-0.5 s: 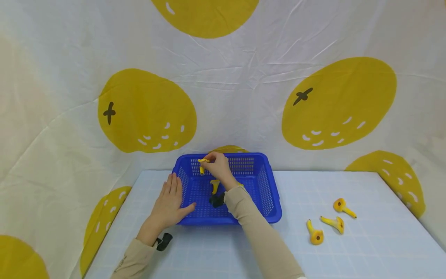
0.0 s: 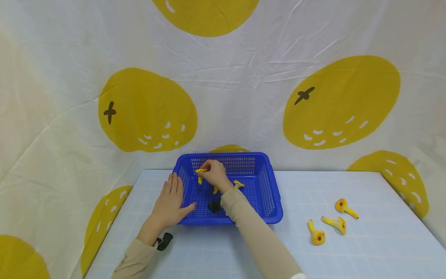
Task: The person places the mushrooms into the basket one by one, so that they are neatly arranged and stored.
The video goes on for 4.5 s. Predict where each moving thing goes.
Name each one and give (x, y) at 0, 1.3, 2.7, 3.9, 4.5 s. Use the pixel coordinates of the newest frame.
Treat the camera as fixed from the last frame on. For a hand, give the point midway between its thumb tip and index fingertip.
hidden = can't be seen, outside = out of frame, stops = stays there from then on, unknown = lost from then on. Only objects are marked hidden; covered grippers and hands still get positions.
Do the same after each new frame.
yellow chanterelle mushroom: (200, 175) (202, 184) stops
right hand: (198, 173) (198, 182) (200, 181) (198, 175) (217, 166)

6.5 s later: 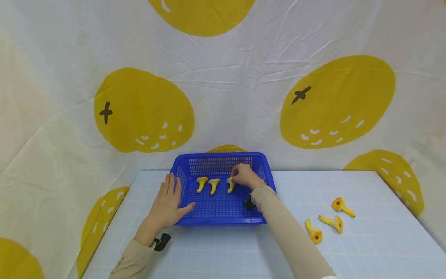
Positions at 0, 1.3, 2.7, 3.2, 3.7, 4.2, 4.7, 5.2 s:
right hand: (231, 182) (228, 178) (225, 160) (239, 160) (278, 186) (311, 224) (311, 238) (311, 233)

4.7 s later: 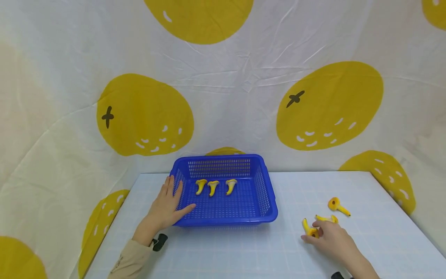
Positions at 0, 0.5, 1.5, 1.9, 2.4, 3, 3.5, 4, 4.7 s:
yellow chanterelle mushroom: (310, 230) (309, 226) (284, 184) (265, 173) (243, 171) (225, 172) (209, 179) (204, 188) (201, 200)
right hand: (308, 236) (308, 231) (289, 184) (270, 171) (245, 166) (217, 167) (203, 175) (200, 184) (196, 197)

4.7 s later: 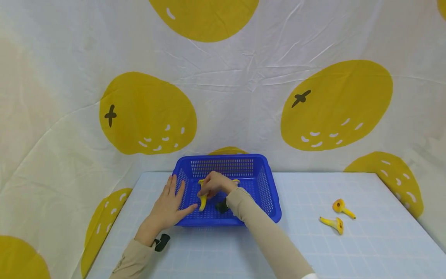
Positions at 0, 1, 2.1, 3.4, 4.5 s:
right hand: (198, 197) (201, 201) (203, 201) (201, 202) (195, 188)

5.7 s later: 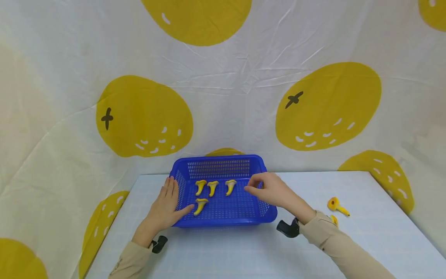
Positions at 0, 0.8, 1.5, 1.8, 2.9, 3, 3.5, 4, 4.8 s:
yellow chanterelle mushroom: (333, 220) (333, 220) (327, 221) (327, 220) (326, 215) (325, 213) (320, 206) (314, 200) (300, 193)
right hand: (246, 192) (313, 196) (332, 218) (331, 222) (330, 217) (329, 215) (323, 206) (320, 200) (302, 190)

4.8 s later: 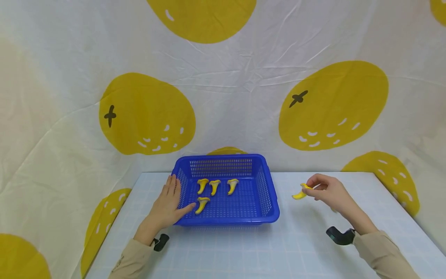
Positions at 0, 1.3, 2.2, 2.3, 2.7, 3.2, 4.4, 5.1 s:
yellow chanterelle mushroom: (302, 193) (260, 179) (228, 183) (227, 182) (224, 180) (221, 186) (219, 201) (217, 202)
right hand: (305, 190) (260, 175) (225, 180) (223, 180) (219, 178) (217, 185) (219, 200) (218, 200)

